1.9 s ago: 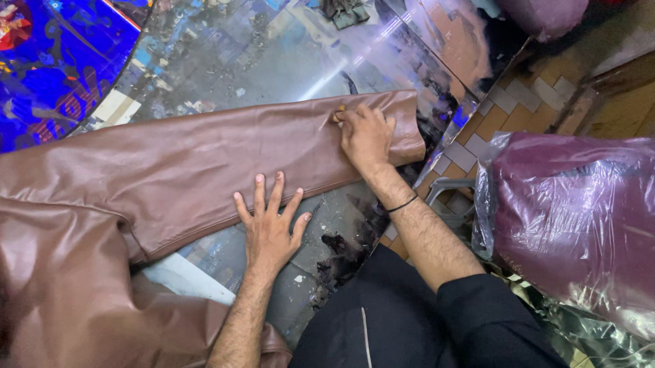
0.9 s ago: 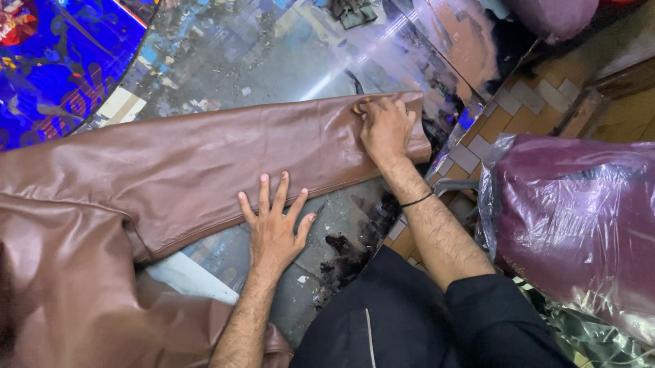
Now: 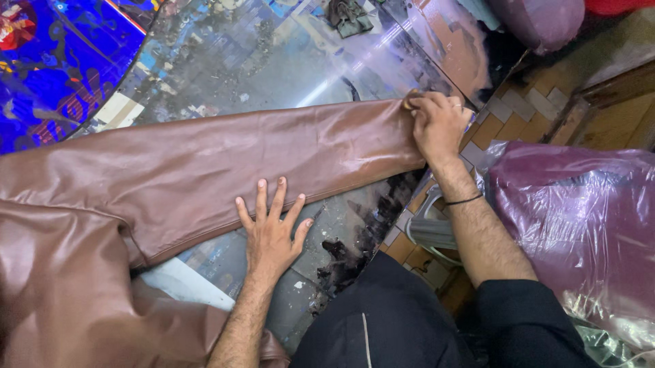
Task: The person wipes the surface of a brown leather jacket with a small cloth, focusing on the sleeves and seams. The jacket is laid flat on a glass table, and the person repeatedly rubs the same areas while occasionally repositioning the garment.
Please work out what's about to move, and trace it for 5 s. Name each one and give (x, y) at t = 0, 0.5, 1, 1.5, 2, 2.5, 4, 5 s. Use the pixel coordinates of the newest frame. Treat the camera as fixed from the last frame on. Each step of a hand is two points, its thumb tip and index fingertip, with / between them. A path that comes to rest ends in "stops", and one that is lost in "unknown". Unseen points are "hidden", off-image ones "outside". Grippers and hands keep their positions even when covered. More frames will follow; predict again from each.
small brown-stained sponge pad: (412, 101) (320, 140) (383, 118) (307, 186) (337, 186) (438, 153) (476, 39) (448, 64)
left hand: (310, 221)/(302, 198) (309, 221)/(301, 196) (310, 220)/(302, 196) (302, 217)/(293, 187) (307, 216)/(292, 188) (312, 211)/(297, 183) (294, 204)/(269, 193) (297, 208)/(284, 186)
right hand: (421, 112)/(412, 108) (335, 149)/(326, 142) (398, 129)/(391, 120) (331, 186)/(320, 178) (351, 195)/(343, 188) (443, 164)/(440, 156) (483, 34)/(473, 35) (454, 67)/(456, 55)

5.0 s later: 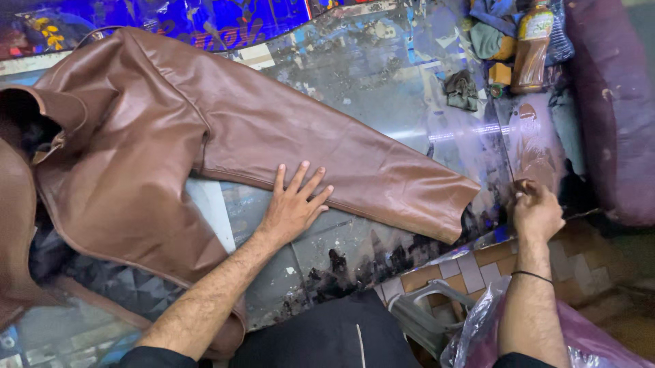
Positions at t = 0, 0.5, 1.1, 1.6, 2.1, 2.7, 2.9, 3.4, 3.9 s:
brown leather jacket: (179, 148) (179, 148) (186, 137) (187, 148) (178, 150) stops
small brown-stained sponge pad: (523, 188) (496, 241) (473, 196) (480, 222) (405, 253) (400, 230) (386, 234) (381, 189) (343, 169)
left hand: (326, 212)/(329, 188) (321, 206)/(322, 188) (339, 161)/(332, 157) (330, 210)/(336, 192) (331, 221)/(337, 186) (276, 185)/(264, 150) (293, 189)/(289, 156) (309, 202)/(307, 161) (312, 204)/(310, 161)
right hand: (527, 193)/(534, 184) (509, 251)/(517, 241) (483, 195)/(493, 184) (488, 233)/(502, 222) (415, 265)/(427, 248) (412, 244)/(420, 222) (394, 238)/(408, 222) (374, 201)/(369, 193) (362, 173)/(358, 167)

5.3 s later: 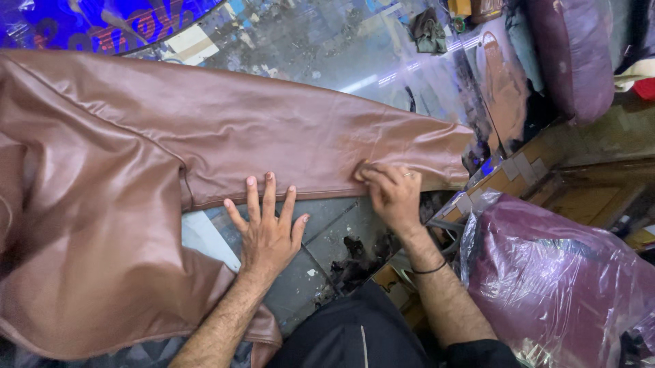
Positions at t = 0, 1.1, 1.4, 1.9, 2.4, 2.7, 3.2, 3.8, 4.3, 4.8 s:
small brown-stained sponge pad: (365, 172) (345, 147) (392, 121) (423, 147) (391, 113) (360, 107) (331, 157) (329, 123) (325, 130) (322, 187)
left hand: (306, 218)/(292, 189) (291, 212)/(285, 191) (290, 213)/(283, 193) (289, 210)/(286, 190) (291, 211)/(289, 189) (291, 215)/(291, 189) (288, 213)/(292, 189) (289, 213)/(292, 189) (288, 214)/(290, 187) (285, 216)/(280, 184)
right hand: (381, 177)/(377, 168) (353, 155)/(352, 145) (380, 130)/(382, 119) (413, 150)/(415, 135) (387, 125)/(381, 120) (357, 125)/(349, 120) (351, 152)/(338, 151) (351, 127)/(338, 122) (332, 142)/(322, 149) (339, 183)/(329, 190)

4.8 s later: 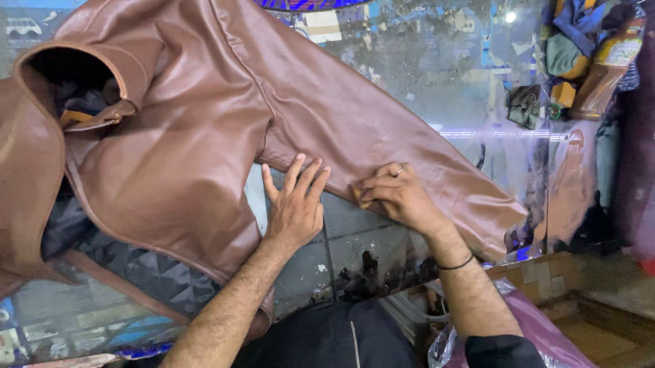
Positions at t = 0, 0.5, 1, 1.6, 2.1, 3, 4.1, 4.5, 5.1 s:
small brown-stained sponge pad: (362, 191) (401, 171) (351, 161) (366, 188) (409, 186) (457, 167) (449, 196) (493, 206) (580, 162)
left hand: (316, 201)/(326, 170) (319, 204)/(328, 174) (311, 203)/(321, 159) (307, 194)/(319, 153) (303, 191)/(312, 148) (299, 196)/(309, 157) (291, 194)/(276, 158) (288, 176)/(261, 157) (307, 173)/(284, 159)
right hand: (378, 195)/(367, 197) (392, 184)/(389, 176) (362, 170)/(353, 164) (367, 203)/(372, 189) (402, 188)/(411, 179) (454, 174)/(453, 164) (444, 209)/(446, 199) (494, 217)/(500, 207) (576, 176)/(587, 168)

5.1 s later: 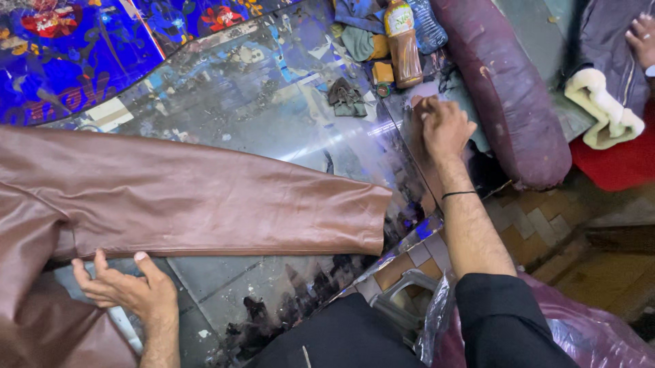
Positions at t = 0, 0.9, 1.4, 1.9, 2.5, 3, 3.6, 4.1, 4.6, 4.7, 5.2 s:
brown leather jacket: (87, 215) (87, 215) outside outside outside stops
small brown-stained sponge pad: (422, 106) (412, 152) hidden hidden (106, 193) (107, 166) (122, 158) (89, 168) (129, 208) (120, 198) (52, 211)
left hand: (143, 254)/(101, 255) (105, 261)/(67, 256) (47, 252)/(28, 236) outside outside outside outside/(1, 234) outside (23, 269)/outside (32, 262)/outside (21, 271)/outside
right hand: (427, 120)/(431, 108) (428, 146)/(424, 139) unknown

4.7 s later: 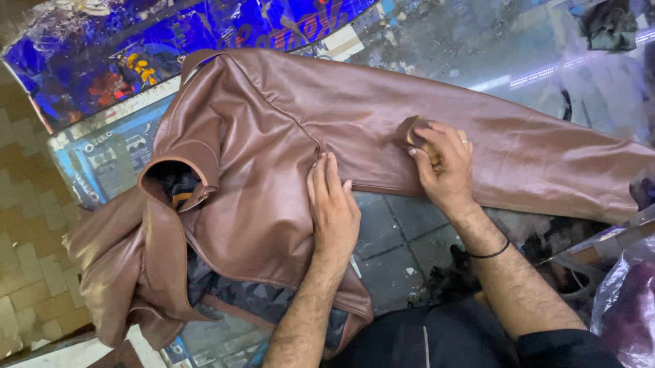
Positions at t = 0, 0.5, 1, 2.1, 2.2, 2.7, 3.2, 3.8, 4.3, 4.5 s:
small brown-stained sponge pad: (413, 133) (360, 140) (384, 173) (406, 178) (368, 179) (380, 174) (341, 184) (387, 186) (348, 184) (431, 168)
left hand: (351, 183)/(332, 152) (336, 189)/(325, 152) (327, 192)/(312, 149) (316, 204)/(311, 151) (315, 206)/(308, 152) (314, 207)/(307, 153) (319, 210)/(307, 154) (318, 208)/(302, 157) (322, 210)/(306, 158) (325, 209)/(311, 160)
right hand: (416, 150)/(419, 131) (369, 147)/(357, 152) (406, 180)/(387, 172) (417, 190)/(404, 179) (381, 190)/(368, 182) (389, 187)/(374, 176) (364, 197)/(345, 188) (406, 202)/(389, 190) (366, 201)/(356, 189) (448, 178)/(425, 171)

